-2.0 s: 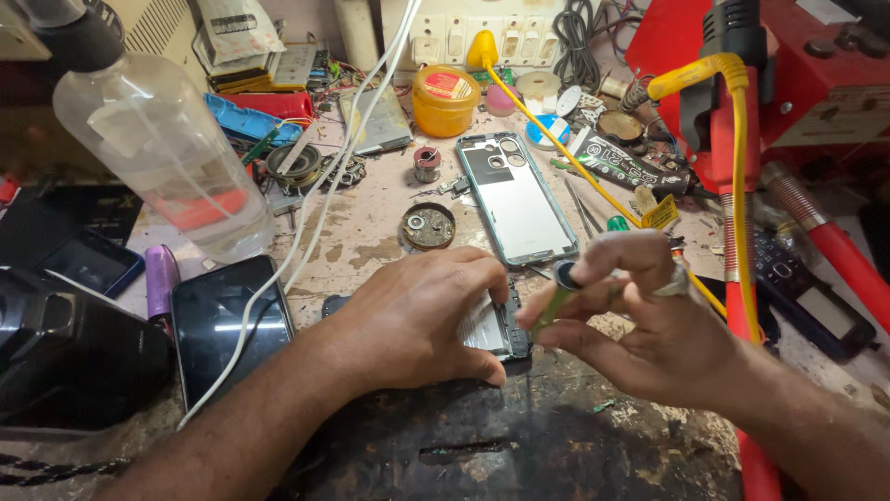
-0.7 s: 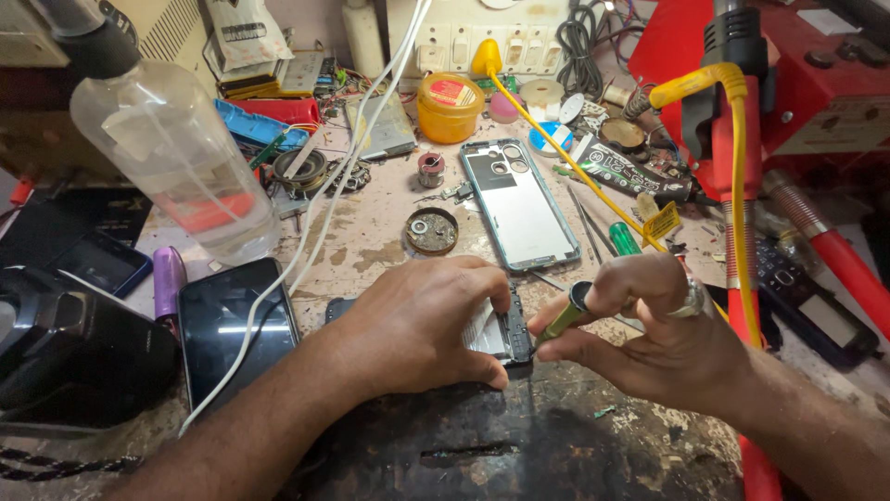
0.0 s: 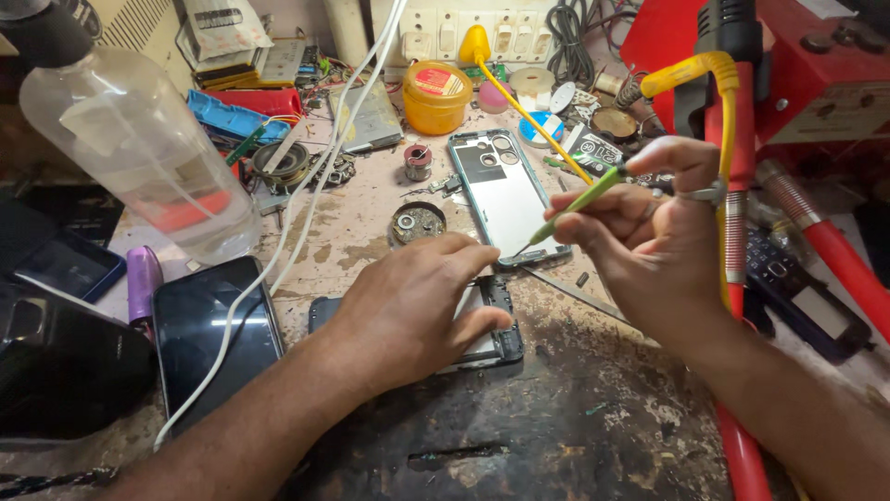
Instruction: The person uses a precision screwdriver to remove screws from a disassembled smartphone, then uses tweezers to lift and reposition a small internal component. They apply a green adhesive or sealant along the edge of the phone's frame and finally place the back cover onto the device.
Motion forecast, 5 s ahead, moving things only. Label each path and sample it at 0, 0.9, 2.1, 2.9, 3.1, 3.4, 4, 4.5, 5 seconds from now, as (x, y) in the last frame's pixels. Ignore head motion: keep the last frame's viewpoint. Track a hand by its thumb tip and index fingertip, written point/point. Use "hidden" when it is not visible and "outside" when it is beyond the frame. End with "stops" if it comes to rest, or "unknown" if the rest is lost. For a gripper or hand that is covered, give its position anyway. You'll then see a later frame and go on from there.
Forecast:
green precision screwdriver: (569, 210) (561, 209) (566, 216) (572, 226) (563, 225) (543, 235) (536, 235) (532, 240) (508, 234)
left hand: (506, 327)/(491, 259) (474, 272)/(487, 254) (493, 274)/(491, 266) (506, 286)/(501, 277) (508, 297)/(499, 285) (487, 292)/(499, 288) (482, 295)/(499, 292) (477, 291)/(484, 260) (483, 303)/(476, 275)
right hand: (568, 215)/(633, 167) (554, 220)/(615, 178) (561, 227)/(629, 181) (557, 258)/(641, 186) (545, 258)/(608, 187) (531, 261)/(585, 198) (529, 267)/(576, 206) (515, 271)/(552, 205) (513, 258)/(547, 202)

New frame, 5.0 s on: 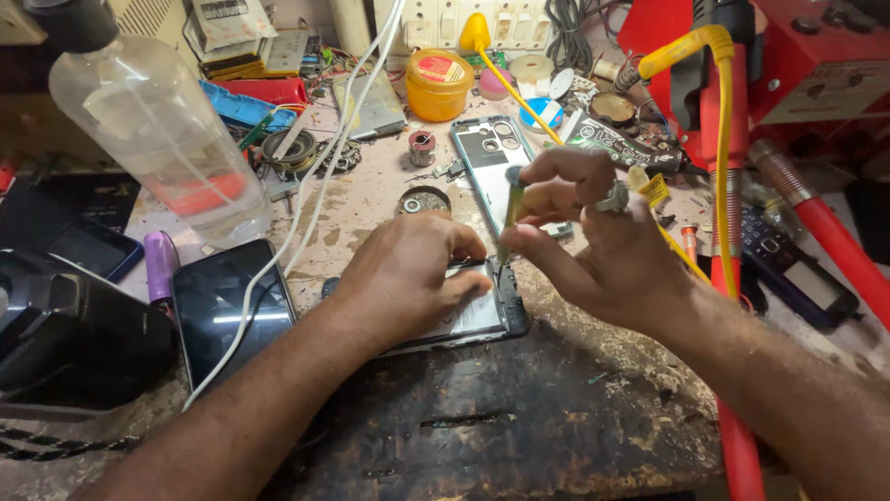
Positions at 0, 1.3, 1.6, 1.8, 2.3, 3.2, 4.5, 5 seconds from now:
green precision screwdriver: (510, 216) (517, 224) (514, 228) (511, 229) (506, 247) (572, 178) (571, 197) (597, 176)
blue phone back cover: (506, 181) (506, 181) (506, 181) (506, 181) (506, 181) (506, 181) (506, 188) (506, 131)
left hand: (487, 285)/(479, 259) (496, 290)/(489, 279) (494, 291)/(487, 283) (494, 293)/(484, 284) (490, 297)/(485, 283) (494, 275)/(500, 241) (500, 285)/(480, 223) (462, 238)/(459, 177)
right hand: (515, 239)/(547, 184) (509, 255)/(540, 193) (515, 257)/(534, 193) (511, 257)/(541, 195) (504, 274)/(532, 222) (556, 203)/(611, 132) (553, 221)/(560, 162) (567, 193)/(578, 163)

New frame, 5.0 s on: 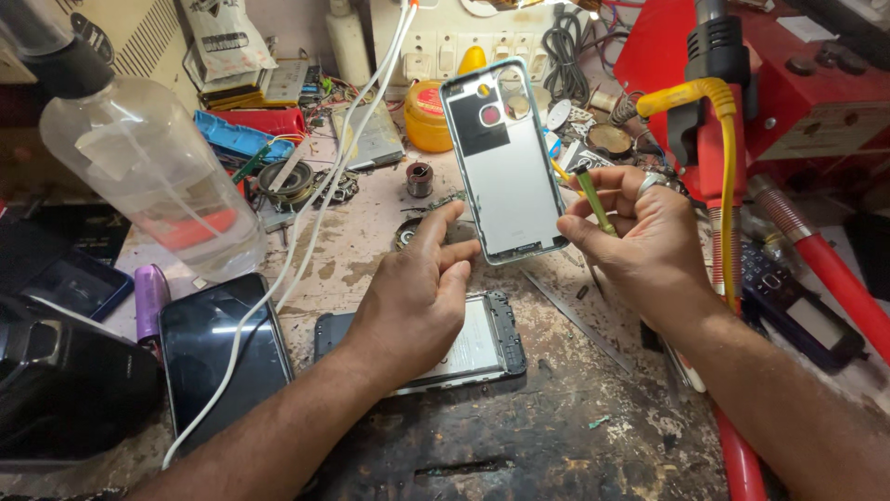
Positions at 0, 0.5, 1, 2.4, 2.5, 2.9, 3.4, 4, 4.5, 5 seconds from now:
green precision screwdriver: (595, 205) (595, 204) (616, 201) (637, 187) (616, 197) (630, 193) (634, 211) (541, 314) (538, 245) (530, 219)
opened smartphone body: (423, 347) (423, 347) (423, 347) (423, 347) (423, 347) (424, 337) (456, 304) (456, 304) (461, 306) (464, 304)
blue phone back cover: (505, 161) (515, 151) (525, 156) (543, 169) (533, 196) (545, 177) (512, 159) (457, 288) (463, 296) (465, 294)
left hand: (459, 267)/(457, 205) (458, 270)/(474, 207) (442, 239)/(453, 193) (436, 265)/(408, 231) (453, 323)/(420, 269) (466, 396)/(457, 285) (428, 185)/(417, 168) (409, 255)/(413, 244) (410, 350)/(405, 249) (410, 356)/(405, 253)
right hand: (566, 221)/(577, 191) (563, 218)/(565, 209) (564, 218)/(583, 222) (594, 193)/(600, 186) (579, 209)/(583, 205) (582, 200)/(592, 193) (583, 212)/(602, 193) (515, 352)/(522, 261) (540, 266)/(551, 219) (516, 355)/(510, 269)

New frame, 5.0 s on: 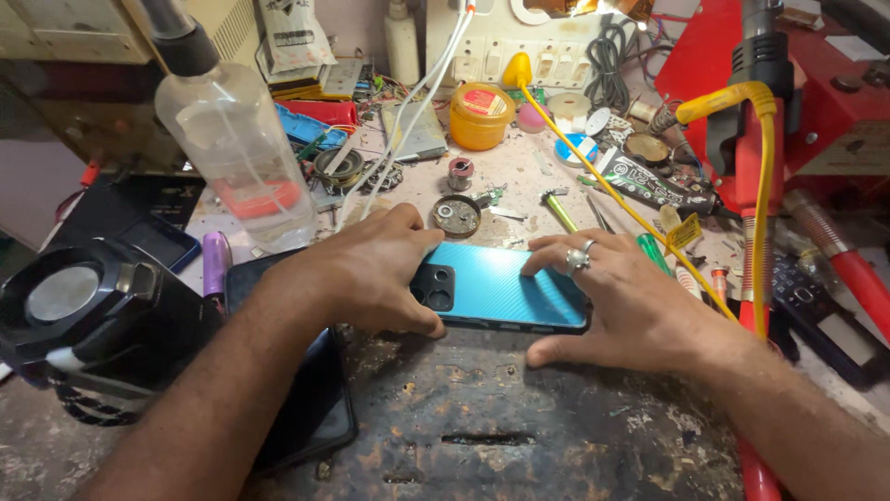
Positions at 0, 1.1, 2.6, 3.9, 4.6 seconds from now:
opened smartphone body: (491, 296) (520, 273) (539, 246) (500, 311) (488, 306)
blue phone back cover: (494, 285) (523, 264) (542, 239) (511, 266) hidden
left hand: (436, 341)/(437, 245) (501, 281)/(505, 267) (499, 245)/(528, 220) (467, 257)/(459, 269) (449, 231)/(447, 257)
right hand: (537, 350)/(537, 268) (555, 320)/(571, 278) (561, 284)/(577, 240) (549, 286)/(535, 280) (530, 311)/(532, 293)

